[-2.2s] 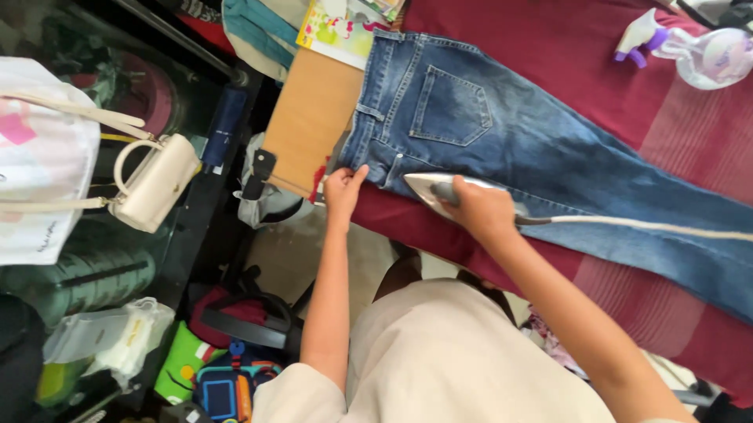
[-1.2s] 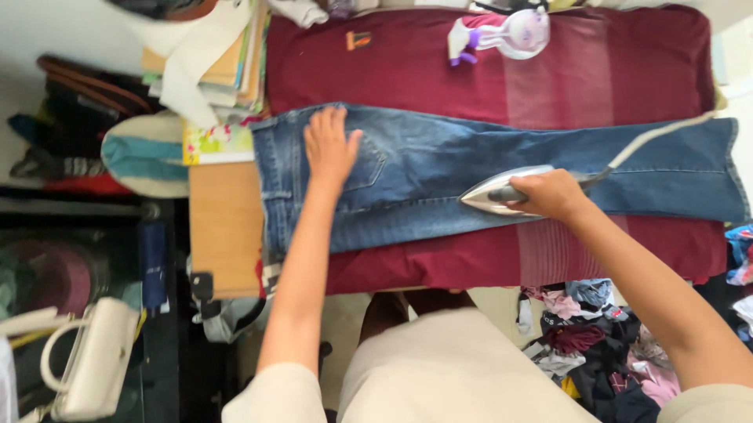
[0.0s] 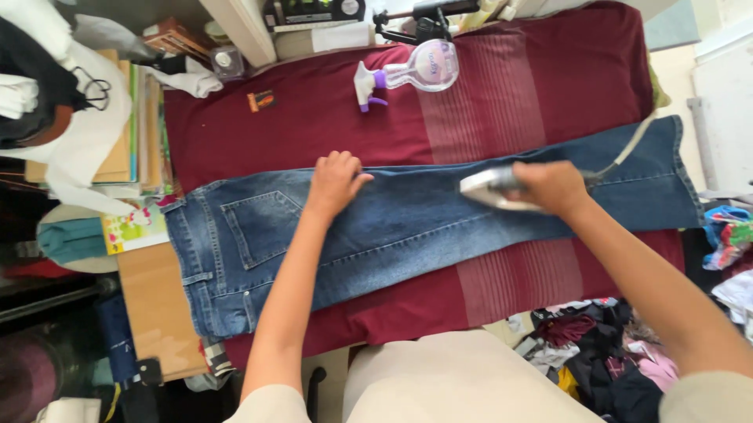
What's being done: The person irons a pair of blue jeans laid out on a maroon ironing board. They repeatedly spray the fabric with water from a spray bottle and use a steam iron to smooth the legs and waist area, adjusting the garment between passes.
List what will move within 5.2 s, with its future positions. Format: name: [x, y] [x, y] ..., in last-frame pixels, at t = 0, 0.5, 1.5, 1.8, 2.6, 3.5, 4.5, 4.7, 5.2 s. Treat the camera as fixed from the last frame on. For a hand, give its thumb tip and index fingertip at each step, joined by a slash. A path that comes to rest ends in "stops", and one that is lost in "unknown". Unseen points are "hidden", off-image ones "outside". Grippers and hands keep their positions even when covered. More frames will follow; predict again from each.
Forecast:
gray and silver iron: [512, 188] [483, 195] [371, 198] [358, 209] [265, 257] [240, 208] [178, 238] [187, 257] [172, 260]
left hand: [373, 179]/[357, 170] [366, 175]/[352, 173] [283, 177]/[273, 179] [261, 173]/[249, 176] [178, 251]/[166, 255] [172, 256]/[169, 258] [194, 298]/[190, 312] [193, 301]/[190, 311] [183, 307]/[186, 315]
right hand: [501, 192]/[518, 176] [477, 212]/[484, 197] [362, 202]/[375, 188] [347, 206]/[359, 188] [261, 254]/[264, 233] [233, 222]/[245, 204] [168, 246]/[182, 228] [175, 262]/[183, 242] [155, 264]/[165, 244]

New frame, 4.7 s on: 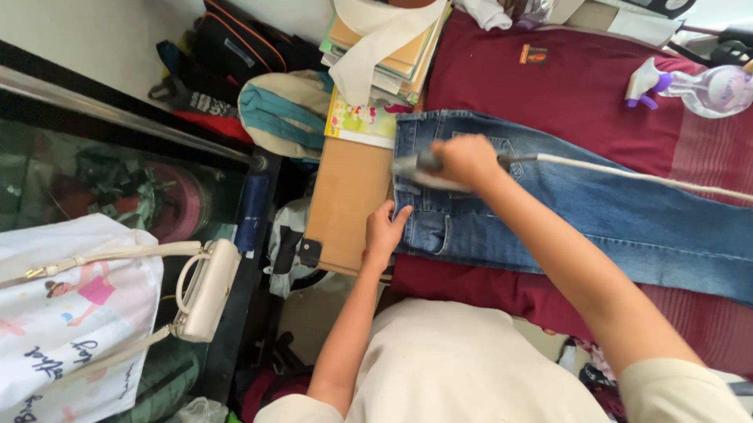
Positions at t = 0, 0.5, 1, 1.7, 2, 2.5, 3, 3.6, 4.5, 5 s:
blue jeans: [588, 217] [588, 217] [588, 217] [588, 217] [588, 217] [588, 217] [588, 217] [588, 217] [670, 220] [592, 223]
gray and silver iron: [438, 167] [429, 165] [425, 214] [520, 143] [562, 162] [643, 211] [669, 178] outside outside outside
left hand: [411, 209]/[397, 216] [403, 209]/[393, 218] [350, 212]/[351, 218] [464, 210]/[436, 177] [463, 208]/[436, 174] [487, 199]/[469, 161] [523, 158]/[508, 121] [579, 267]/[560, 208] [481, 220]/[523, 192] [436, 140]/[425, 130]
right hand: [426, 166]/[441, 152] [414, 160]/[430, 146] [412, 216]/[425, 201] [507, 155]/[528, 144] [546, 163]/[573, 156] [614, 224]/[635, 213] [629, 177]/[652, 163] [706, 228]/[740, 224] outside unknown

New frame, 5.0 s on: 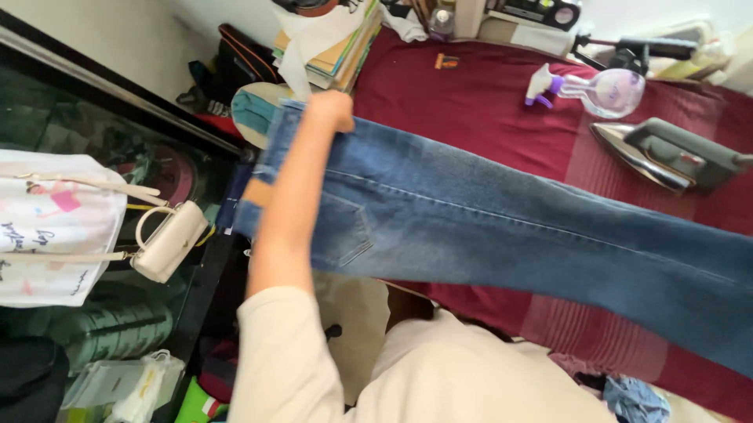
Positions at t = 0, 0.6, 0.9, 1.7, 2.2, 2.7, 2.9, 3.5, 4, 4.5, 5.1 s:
blue jeans: [494, 223] [529, 237] [529, 237] [518, 235] [431, 209] [465, 226] [479, 229] stops
gray and silver iron: [659, 155] [659, 155] [659, 155] [659, 155] [659, 155] [659, 155] [659, 155] [659, 155] [659, 155] [659, 155] [666, 178]
clear spray bottle with purple trigger: [594, 90] [594, 90] [594, 90] [594, 90] [600, 105] [573, 107] [599, 159] [587, 310] outside [695, 191] [546, 103]
left hand: [341, 123]/[338, 116] [447, 192]/[441, 157] [466, 193]/[459, 158] [518, 206]/[543, 207] [106, 180]/[122, 130] [405, 200]/[380, 191] [421, 214]/[392, 191] [386, 204]/[390, 196] [414, 196]/[419, 190] [444, 218]/[448, 212] [426, 233]/[409, 225]

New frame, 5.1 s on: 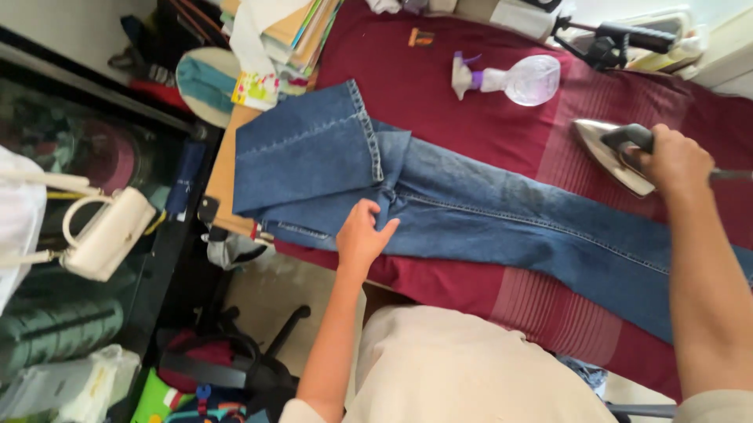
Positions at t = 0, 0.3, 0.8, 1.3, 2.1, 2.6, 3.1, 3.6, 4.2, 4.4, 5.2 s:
blue jeans: [453, 206] [453, 206] [444, 226] [432, 225] [435, 202] [440, 206] [438, 205] [440, 203] [435, 194] stops
gray and silver iron: [629, 153] [531, 189] [450, 201] [427, 197] [381, 124] [383, 129] [390, 136] [429, 159] [441, 222] [426, 213] [376, 217]
left hand: [394, 218]/[376, 210] [400, 159]/[386, 154] [370, 155]/[360, 145] [365, 160]/[365, 158] [365, 176]/[369, 156] [366, 182]/[371, 162] [365, 181]/[372, 161] [372, 173]/[371, 161] [344, 220]/[349, 199] [339, 200]/[349, 190] [335, 211]/[353, 188]
right hand: [624, 147]/[661, 142] [532, 190]/[551, 176] [438, 199]/[457, 189] [409, 190]/[428, 177] [368, 131]/[380, 118] [367, 129]/[379, 117] [374, 135]/[385, 121] [421, 171]/[436, 155] [424, 227]/[444, 221] [414, 224]/[429, 214] [364, 239]/[373, 218]

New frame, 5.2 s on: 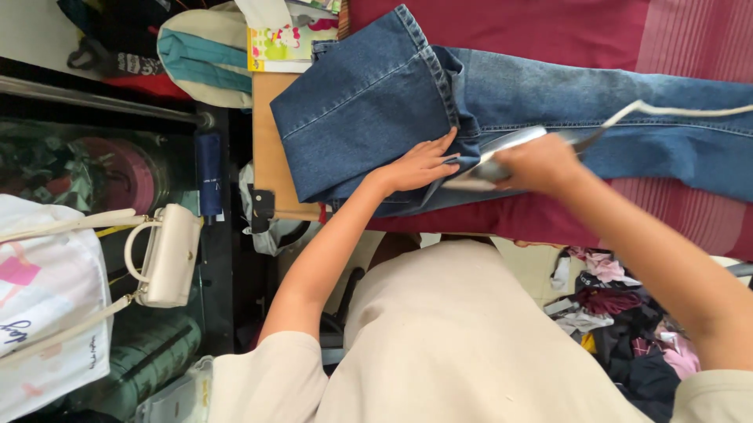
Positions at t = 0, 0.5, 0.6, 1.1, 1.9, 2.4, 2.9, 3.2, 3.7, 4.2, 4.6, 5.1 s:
blue jeans: [518, 118] [518, 118] [518, 118] [518, 118] [518, 118] [518, 118] [518, 118] [518, 118] [518, 118] [518, 118] [524, 134] [524, 139]
gray and silver iron: [504, 162] [541, 147] [596, 124] [626, 113] [552, 128] [666, 147] [687, 94] [673, 85] [650, 140] [631, 181] outside [728, 184]
left hand: [453, 168]/[454, 138] [458, 164]/[462, 150] [455, 149]/[457, 130] [490, 122]/[483, 82] [495, 120]/[490, 79] [541, 89]/[541, 60] [568, 81]/[549, 79] [573, 74]/[560, 72] [520, 194]/[525, 192] [478, 193]/[486, 185] [563, 161]/[566, 153] [563, 158]/[565, 153]
right hand: [499, 190]/[500, 165] [527, 169]/[542, 148] [579, 126]/[606, 116] [622, 95]/[651, 104] [540, 119]/[565, 123] [661, 144]/[688, 131] [671, 119]/[694, 106] [662, 99]/[685, 85] [638, 150]/[659, 135] [624, 182]/[644, 168] outside [720, 191]/[742, 177]

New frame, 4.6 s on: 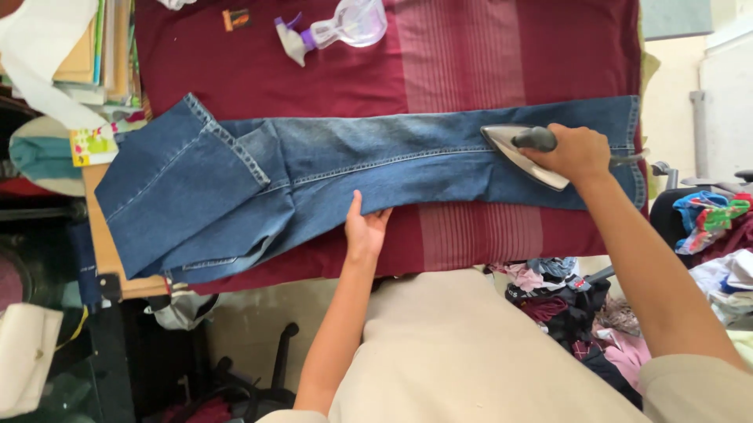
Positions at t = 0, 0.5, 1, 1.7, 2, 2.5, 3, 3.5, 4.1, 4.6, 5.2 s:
gray and silver iron: [532, 153] [487, 185] [466, 191] [486, 120] [495, 159] [502, 157] [607, 139] [558, 157] [564, 61] [545, 22] [545, 22]
left hand: [357, 190]/[368, 181] [353, 188]/[365, 182] [377, 206]/[385, 231] [399, 120]/[388, 117] [400, 118]/[388, 118] [404, 114]/[392, 115] [406, 117]/[391, 118] [407, 116]/[392, 118] [407, 117]/[391, 119] [426, 115]/[413, 111] [421, 96]/[407, 87]
right hand: [518, 155]/[542, 145] [486, 191]/[500, 174] [467, 190]/[479, 177] [481, 114]/[508, 108] [493, 151]/[521, 148] [511, 147]/[536, 149] [630, 122]/[656, 128] [584, 144]/[605, 149] [585, 55]/[604, 38] [669, 132]/[676, 139] [638, 126]/[658, 134]

